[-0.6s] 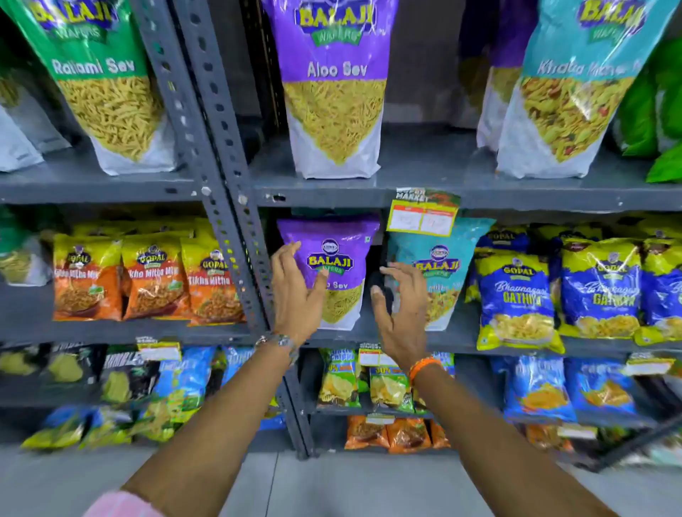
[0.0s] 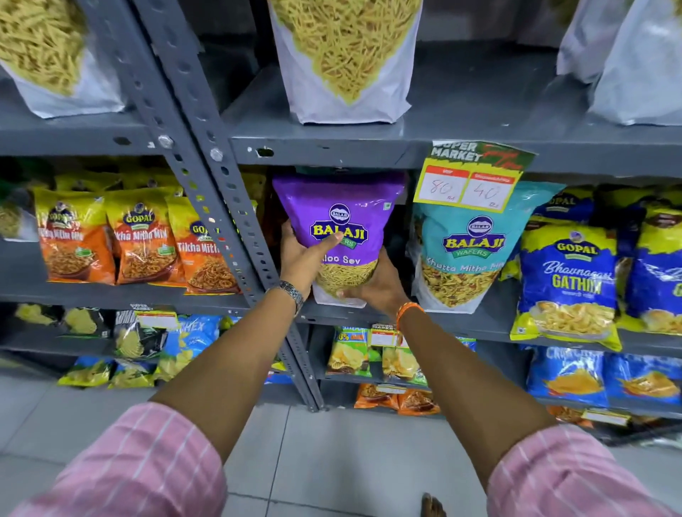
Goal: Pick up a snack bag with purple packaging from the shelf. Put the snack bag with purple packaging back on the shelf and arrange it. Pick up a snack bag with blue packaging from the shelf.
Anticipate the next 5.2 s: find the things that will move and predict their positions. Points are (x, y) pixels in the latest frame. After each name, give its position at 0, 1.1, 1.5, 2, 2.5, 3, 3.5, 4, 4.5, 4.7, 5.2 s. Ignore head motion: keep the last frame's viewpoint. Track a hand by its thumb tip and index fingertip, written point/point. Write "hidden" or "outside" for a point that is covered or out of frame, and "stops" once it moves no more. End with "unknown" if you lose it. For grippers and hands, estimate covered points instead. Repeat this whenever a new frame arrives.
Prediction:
purple Balaji Aloo Sev snack bag: (339, 239) (397, 226) outside outside outside stops
teal-blue Balaji Khatta Mitha snack bag: (645, 62) (645, 62) (645, 62) (645, 62) (645, 62) outside outside outside (475, 206) (373, 280) (351, 274)
left hand: (338, 244)/(310, 225) (392, 218)/(322, 158) unknown
right hand: (336, 299)/(360, 250) (403, 356)/(429, 263) (600, 68)/outside (516, 52)/outside (526, 54)/outside outside outside outside (578, 201)/(613, 165) (405, 292)/(420, 265) (361, 275)/(369, 256)

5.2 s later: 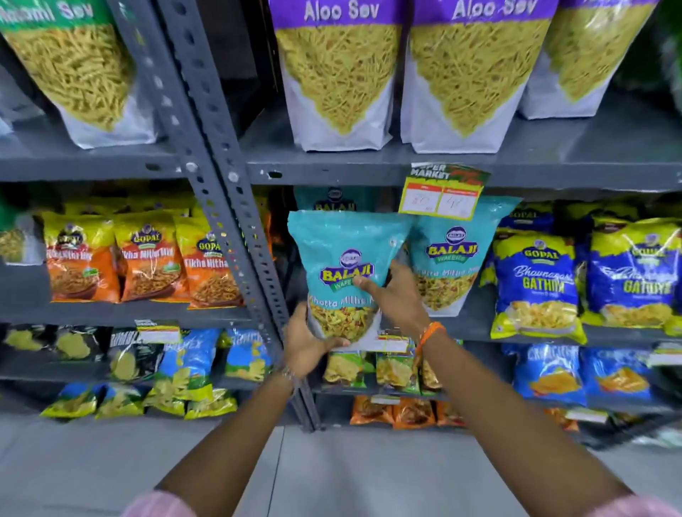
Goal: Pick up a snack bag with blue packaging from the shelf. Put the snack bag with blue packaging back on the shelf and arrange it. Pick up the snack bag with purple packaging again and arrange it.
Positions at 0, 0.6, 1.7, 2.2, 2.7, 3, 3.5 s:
purple Balaji Aloo Sev snack bag: (472, 48) (472, 48) (472, 48) (472, 48) outside outside outside
teal-blue Balaji Khatta Mitha snack bag: (346, 280) (339, 250) (361, 256) stops
left hand: (350, 343)/(322, 305) (344, 309)/(322, 275) (342, 316)/(306, 278) (449, 123)/(405, 63) (491, 127)/(416, 77) (488, 115)/(423, 63) (627, 107)/(566, 63)
right hand: (356, 279)/(362, 262) (349, 250)/(359, 238) (384, 296)/(403, 268) (559, 60)/(596, 16) (498, 55)/(503, 16) (509, 52)/(518, 16) (659, 39)/outside

